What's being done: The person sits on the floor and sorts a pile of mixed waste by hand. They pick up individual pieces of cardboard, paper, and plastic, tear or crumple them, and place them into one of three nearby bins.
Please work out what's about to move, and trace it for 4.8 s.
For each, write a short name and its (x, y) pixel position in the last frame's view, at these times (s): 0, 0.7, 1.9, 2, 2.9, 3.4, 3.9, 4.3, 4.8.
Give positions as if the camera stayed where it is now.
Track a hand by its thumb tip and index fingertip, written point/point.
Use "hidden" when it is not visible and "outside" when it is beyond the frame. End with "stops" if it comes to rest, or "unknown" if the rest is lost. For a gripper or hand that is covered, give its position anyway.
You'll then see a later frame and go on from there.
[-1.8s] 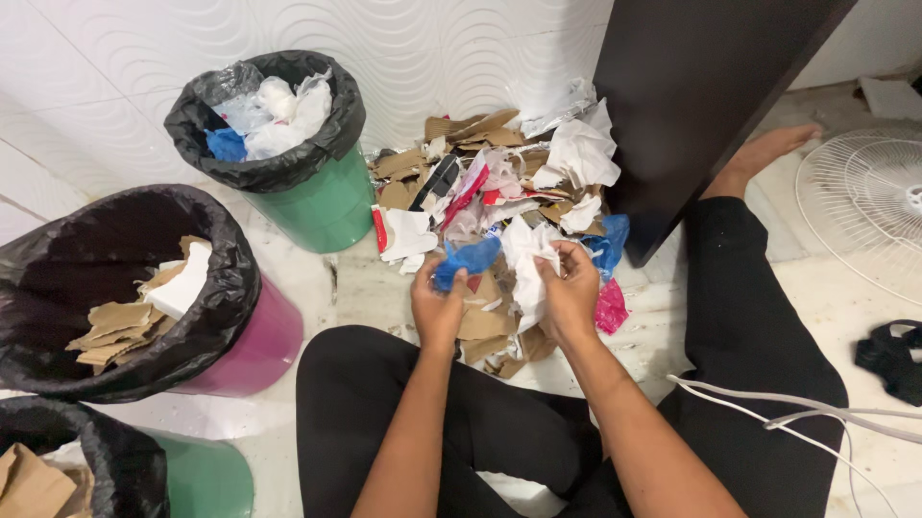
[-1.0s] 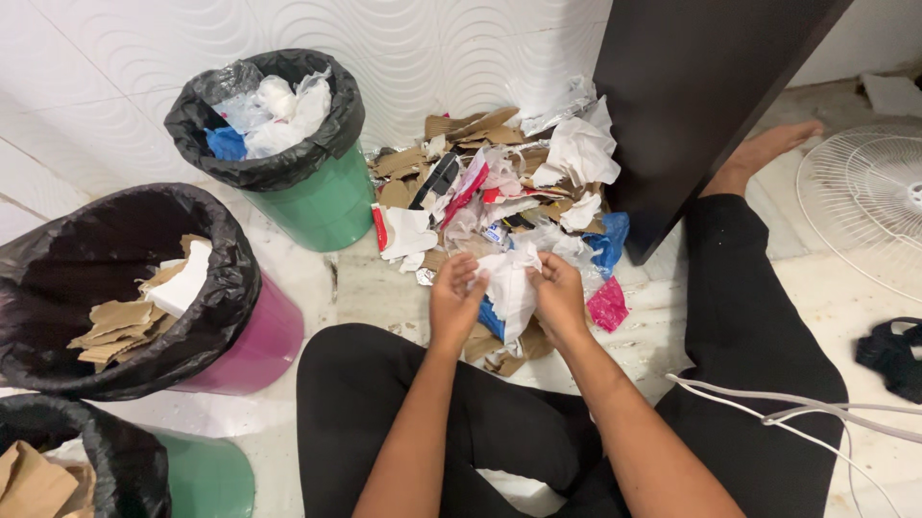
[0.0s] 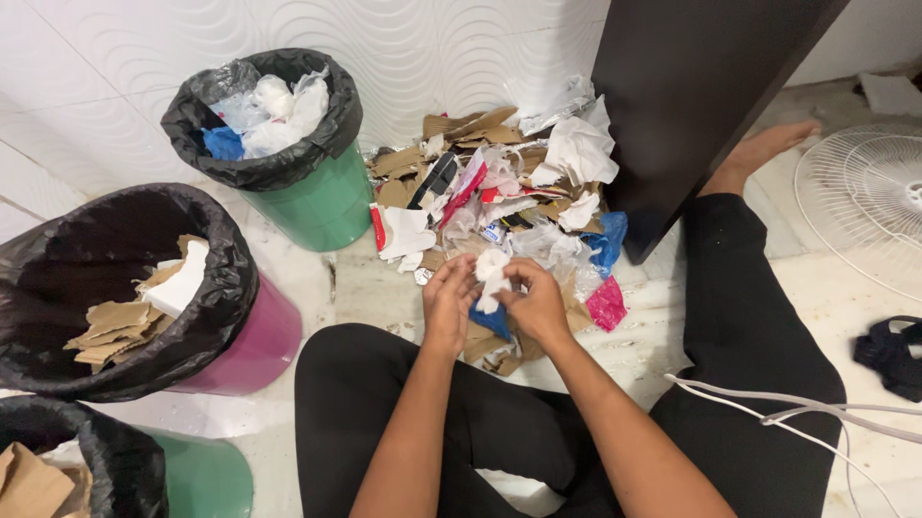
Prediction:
large white tissue: (491, 276) (497, 279) (444, 279) (397, 287) outside outside outside (21, 508) (21, 508)
small white tissue piece: hidden hidden hidden (486, 278) (466, 290) stops
left hand: (460, 263)/(470, 257) (493, 273)/(503, 265) (416, 275)/(441, 262) (349, 277)/(387, 250) outside outside (54, 489)/(43, 504) outside (381, 214)/(388, 187)
right hand: (494, 294)/(500, 278) (511, 285)/(500, 272) (474, 255)/(450, 243) (441, 246)/(403, 238) outside outside outside (1, 319)/outside (405, 210)/(391, 191)

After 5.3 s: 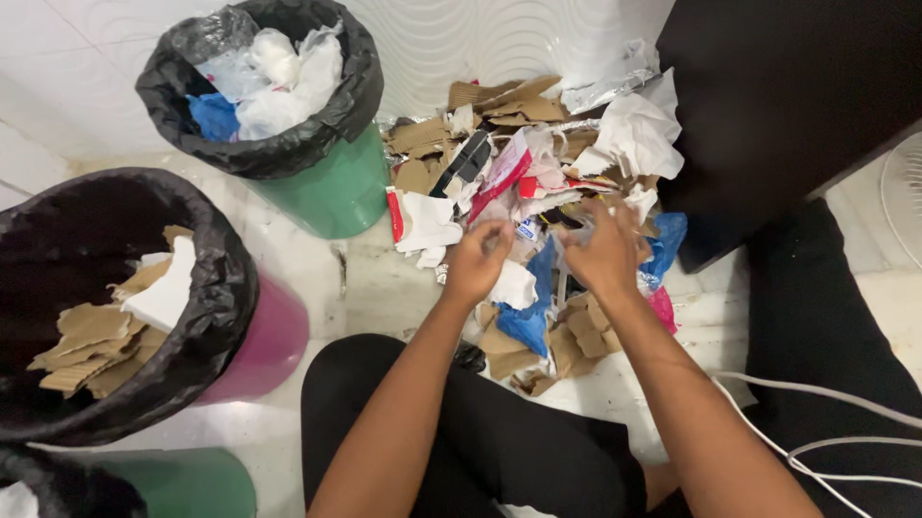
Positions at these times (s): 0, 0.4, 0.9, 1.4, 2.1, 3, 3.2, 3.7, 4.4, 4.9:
small white box with blue label: (527, 230) (517, 250) (505, 275) (528, 260) (537, 263) (539, 273) (513, 263) (205, 200) (86, 304) (86, 304)
clear plastic wrap: (579, 235) (548, 274) (557, 301) (556, 314) (555, 344) stops
left hand: (515, 228)/(513, 223) (539, 256)/(531, 249) (509, 277)/(502, 287) (515, 277)/(496, 278) (525, 274)/(522, 258) (512, 278)/(532, 261) (476, 266)/(485, 238) (37, 258)/(98, 195) outside/(15, 232) (300, 242)/(340, 188)
right hand: (562, 238)/(583, 206) (546, 298)/(545, 257) (553, 317)/(553, 288) (551, 280)/(561, 257) (559, 292)/(554, 275) (574, 270)/(535, 252) (537, 259)/(507, 235) (179, 182)/(164, 159) outside/(36, 197) (337, 235)/(326, 203)

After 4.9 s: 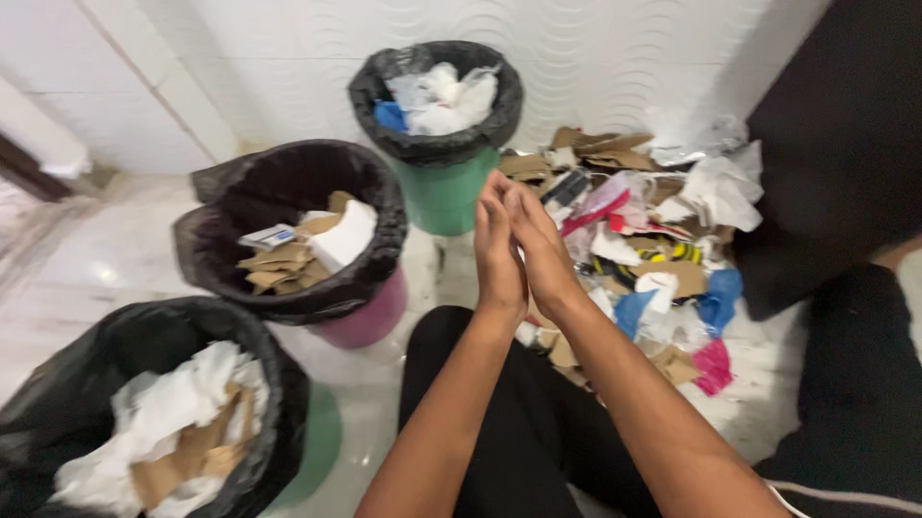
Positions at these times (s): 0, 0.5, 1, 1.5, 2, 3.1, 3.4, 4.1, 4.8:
small white tissue piece: (597, 317) (605, 318) (612, 300) (598, 297) (602, 298) (523, 267) (343, 249) hidden hidden
left hand: (486, 201)/(503, 176) (603, 322)/(569, 272) (604, 316)/(601, 298) (581, 284)/(588, 288) (576, 286)/(589, 295) (473, 264)/(500, 233) (249, 256)/(310, 207) outside/(83, 292) (521, 193)/(545, 185)
right hand: (516, 200)/(495, 182) (615, 333)/(627, 309) (626, 304)/(624, 293) (615, 309)/(620, 280) (614, 308)/(615, 291) (587, 249)/(531, 234) (398, 223)/(335, 209) (192, 280)/(156, 278) (600, 202)/(532, 184)

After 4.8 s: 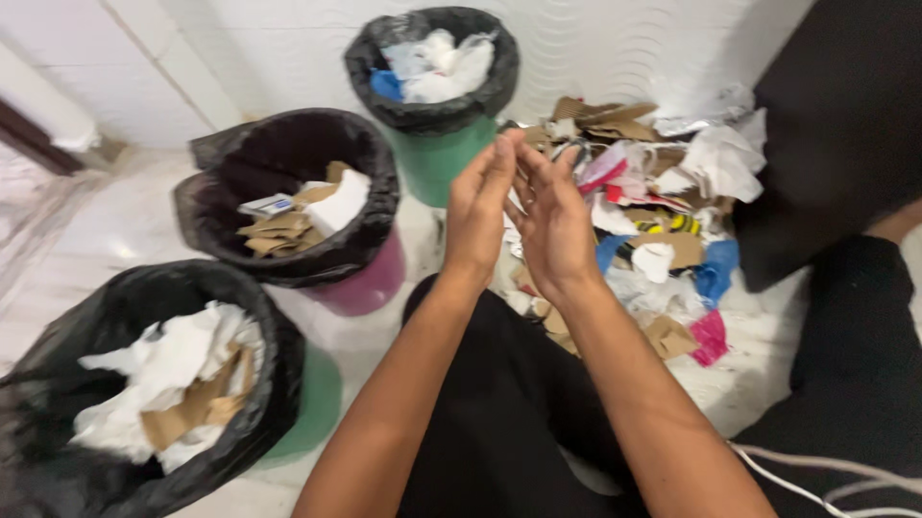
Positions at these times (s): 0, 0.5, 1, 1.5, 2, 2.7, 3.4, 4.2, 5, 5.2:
blue plastic scrap: (609, 252) (592, 269) (599, 252) (580, 265) (584, 283) (581, 288) (511, 130) (398, 48) (416, 71) (415, 66)
left hand: (499, 150)/(526, 143) (616, 307)/(598, 246) (588, 276)/(591, 268) (578, 267)/(584, 254) (587, 259)/(602, 261) (575, 274)/(588, 255) (437, 127)/(475, 95) outside outside/(392, 22) (414, 1)/(396, 61)
right hand: (578, 157)/(514, 143) (688, 245)/(658, 241) (655, 258)/(648, 252) (597, 275)/(590, 265) (596, 286)/(611, 262) (607, 261)/(598, 247) (576, 94)/(523, 73) outside (601, 14)/(563, 9) (615, 53)/(572, 48)

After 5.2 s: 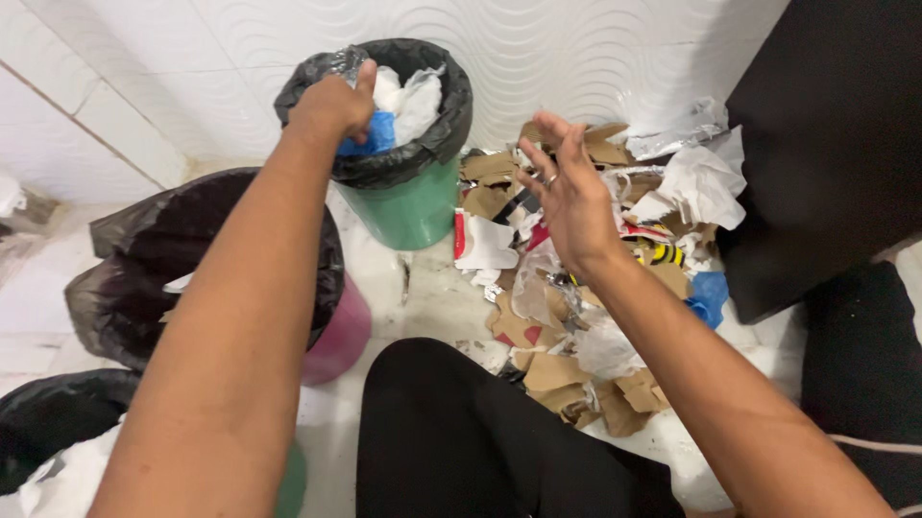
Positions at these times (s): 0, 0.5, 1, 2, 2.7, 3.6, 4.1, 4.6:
clear plastic wrap: (606, 347) (606, 347) (606, 347) (607, 340) (627, 346) (609, 350) (591, 346) (602, 346)
left hand: (367, 66)/(353, 125) (421, 52)/(397, 68) (600, 307)/(613, 290) (607, 336)/(600, 332) (636, 352)/(638, 342) (606, 324)/(624, 332) (589, 339)/(595, 327) (604, 336)/(606, 335)
right hand: (587, 131)/(540, 117) (639, 210)/(590, 194) (753, 312)/(707, 288) (615, 362)/(611, 340) (632, 349)/(628, 333) (615, 351)/(612, 331) (613, 360)/(604, 330) (613, 352)/(614, 337)

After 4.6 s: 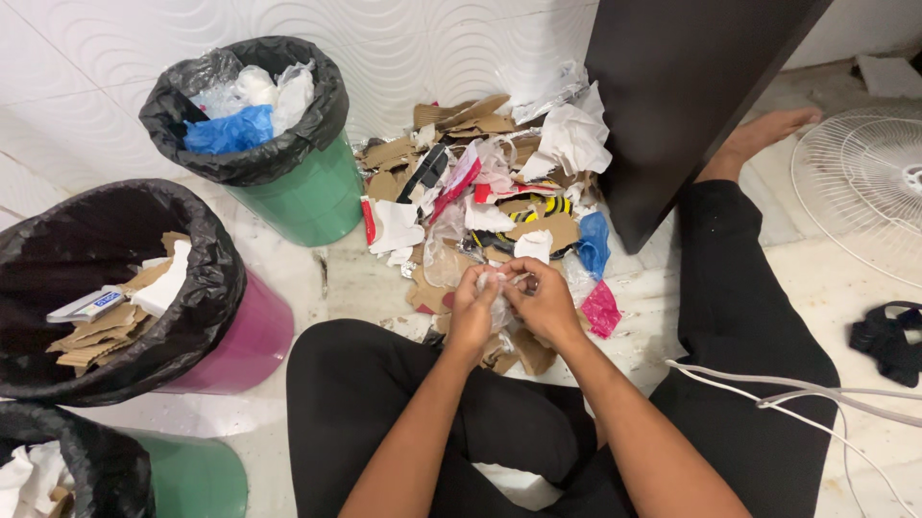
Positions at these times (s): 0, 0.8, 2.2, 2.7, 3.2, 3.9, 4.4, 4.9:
clear plastic wrap: (497, 288) (489, 281) (487, 275) (446, 242) (257, 38) (221, 95) stops
left hand: (494, 278)/(497, 277) (495, 279)/(498, 270) (441, 261)/(479, 250) (370, 236)/(411, 206) (116, 17)/outside (46, 65)/(93, 42) (365, 161)/(397, 143) (499, 264)/(503, 248)
right hand: (502, 290)/(501, 276) (528, 260)/(512, 261) (515, 252)/(493, 235) (485, 208)/(441, 204) outside (288, 7)/outside (446, 123)/(417, 116) (600, 238)/(571, 244)

